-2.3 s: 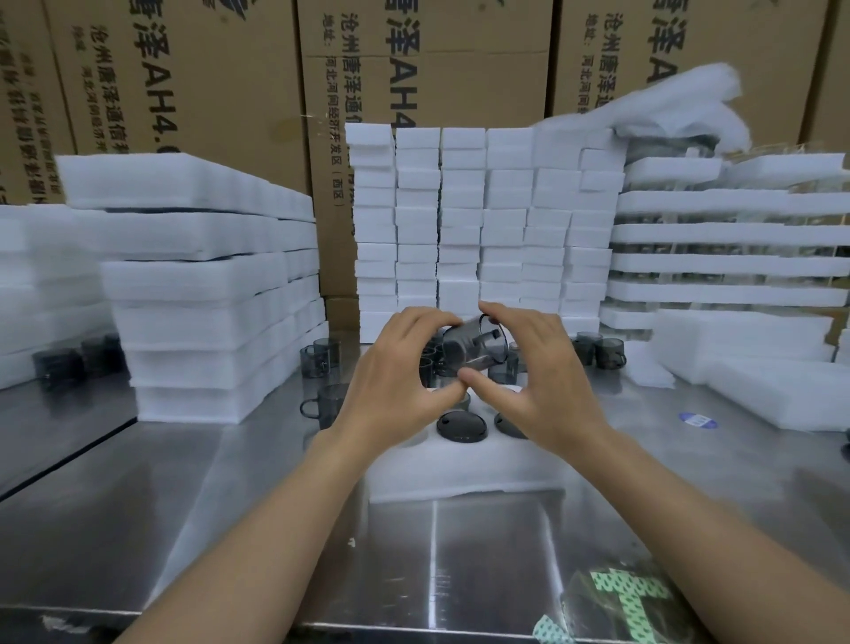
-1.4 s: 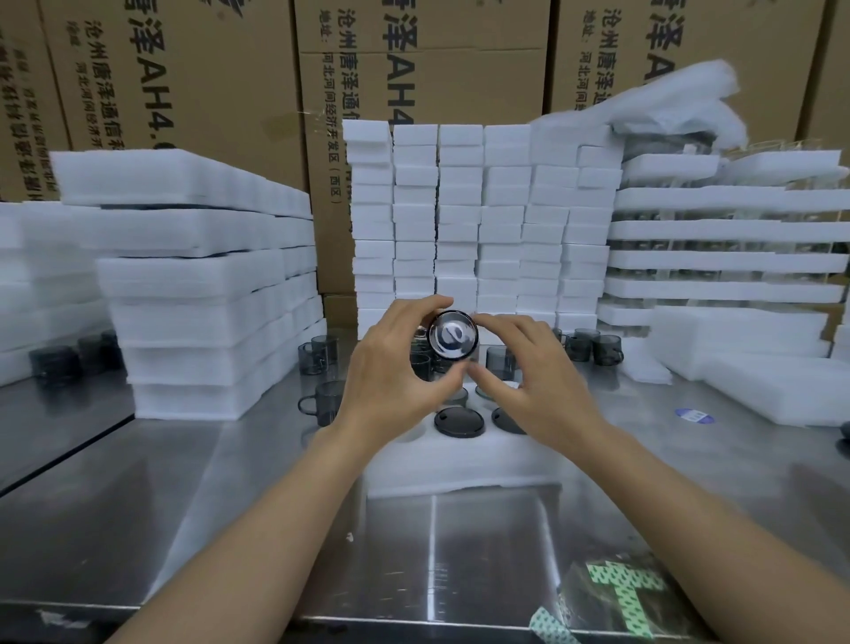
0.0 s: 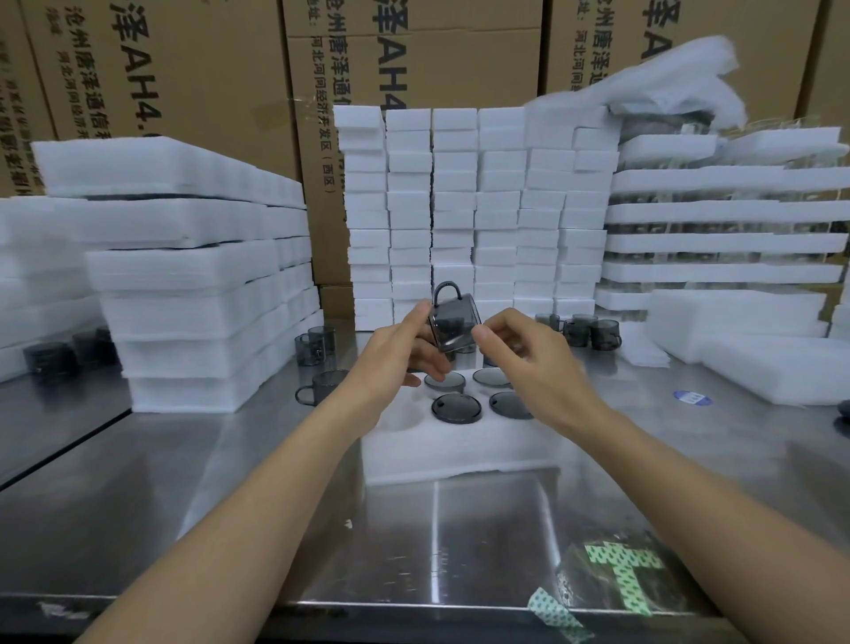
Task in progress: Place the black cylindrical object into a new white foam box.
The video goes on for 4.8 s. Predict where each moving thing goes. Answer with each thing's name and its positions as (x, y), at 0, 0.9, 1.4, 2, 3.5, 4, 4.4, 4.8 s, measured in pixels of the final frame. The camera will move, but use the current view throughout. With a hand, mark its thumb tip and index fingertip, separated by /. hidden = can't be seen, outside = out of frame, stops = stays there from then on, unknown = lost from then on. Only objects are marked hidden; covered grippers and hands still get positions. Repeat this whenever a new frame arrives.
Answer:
smoky black glass cup: (454, 323) (443, 340) (379, 340) (397, 370) (395, 379) (400, 386) stops
smoky black glass cup: hidden hidden hidden hidden hidden (538, 381) (555, 377) (508, 298)
left hand: (422, 302)/(446, 349) (448, 342)/(446, 308) (387, 325)/(387, 316) (396, 356)/(414, 339) (420, 376)/(428, 366) (401, 335)/(408, 320) (359, 359)/(365, 371) (423, 330)/(423, 322)
right hand: (476, 328)/(478, 343) (481, 331)/(463, 328) (488, 320)/(467, 326) (479, 332)/(466, 333) (474, 343)/(465, 335) (521, 316)/(502, 320) (551, 378)/(564, 381) (512, 324)/(524, 313)

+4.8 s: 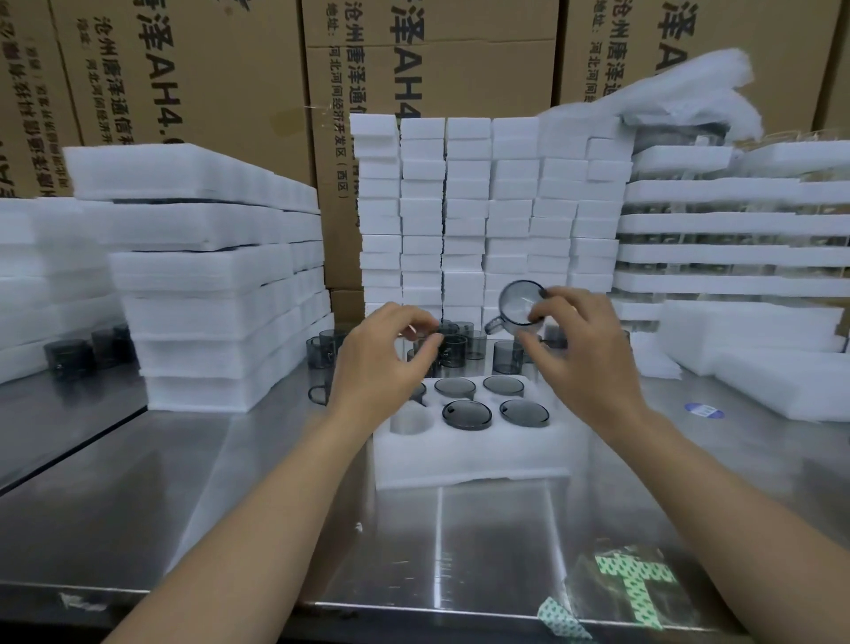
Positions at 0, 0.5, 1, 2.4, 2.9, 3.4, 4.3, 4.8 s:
smoky black glass cup: (521, 307) (476, 316) (483, 317) (476, 338) (480, 334) (499, 347) (472, 354) (460, 348)
left hand: (435, 337)/(435, 329) (450, 335)/(442, 329) (452, 328)/(452, 330) (468, 358)/(464, 295) (457, 341)/(471, 355) (470, 372)/(478, 331) (466, 345)/(467, 333) (432, 332)/(453, 333)
right hand: (524, 332)/(535, 321) (492, 345)/(510, 287) (484, 355)/(504, 298) (478, 354)/(488, 301) (479, 365)/(496, 288) (483, 368)/(490, 297) (468, 377)/(468, 325) (465, 377)/(473, 330)

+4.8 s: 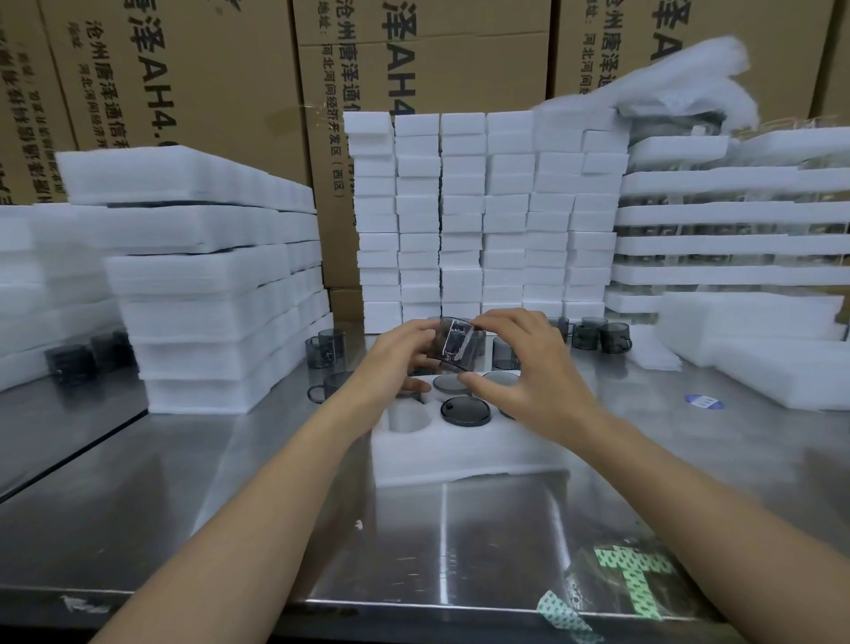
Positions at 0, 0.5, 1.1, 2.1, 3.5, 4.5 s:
smoky black glass cup: (457, 344) (479, 364) (435, 366) (405, 404) (410, 406) hidden
left hand: (429, 329)/(451, 329) (479, 361)/(468, 337) (338, 314)/(365, 325) (328, 334)/(354, 346) (336, 336)/(360, 349) (346, 335)/(368, 352)
right hand: (462, 373)/(470, 326) (453, 387)/(461, 343) (436, 386)/(447, 363) (415, 393)/(407, 350) (393, 416)/(382, 390) (378, 478)/(372, 402)

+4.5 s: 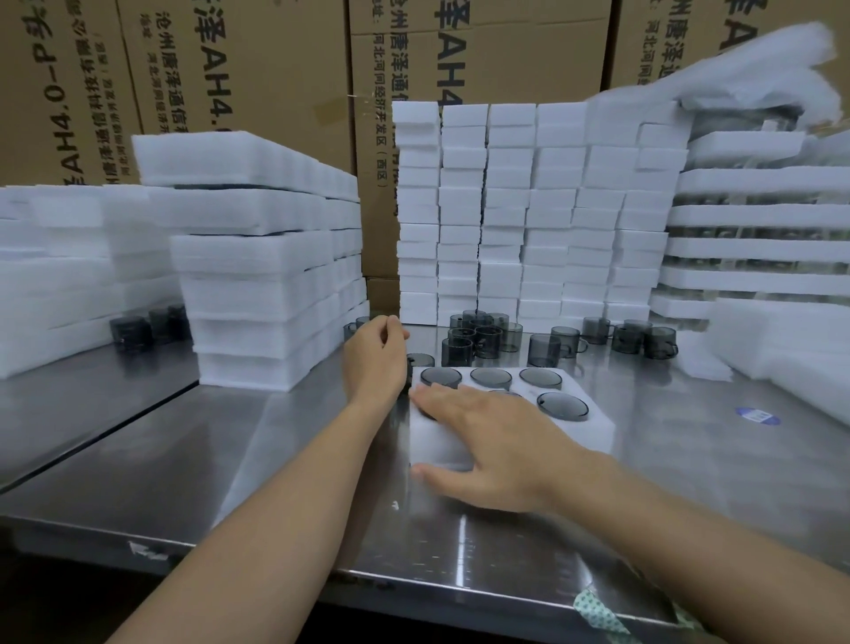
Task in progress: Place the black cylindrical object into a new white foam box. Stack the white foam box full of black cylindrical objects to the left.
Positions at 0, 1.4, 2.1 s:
smoky black glass cup: (441, 377) (441, 377) (461, 271)
smoky black glass cup: hidden (446, 406) (469, 281)
white foam box with six holes: (509, 422) (512, 421) (553, 282)
left hand: (386, 322)/(407, 340) (454, 390)/(429, 393) (475, 269)/(474, 284)
right hand: (416, 462)/(411, 388) (560, 366)/(578, 396) (599, 343)/(578, 369)

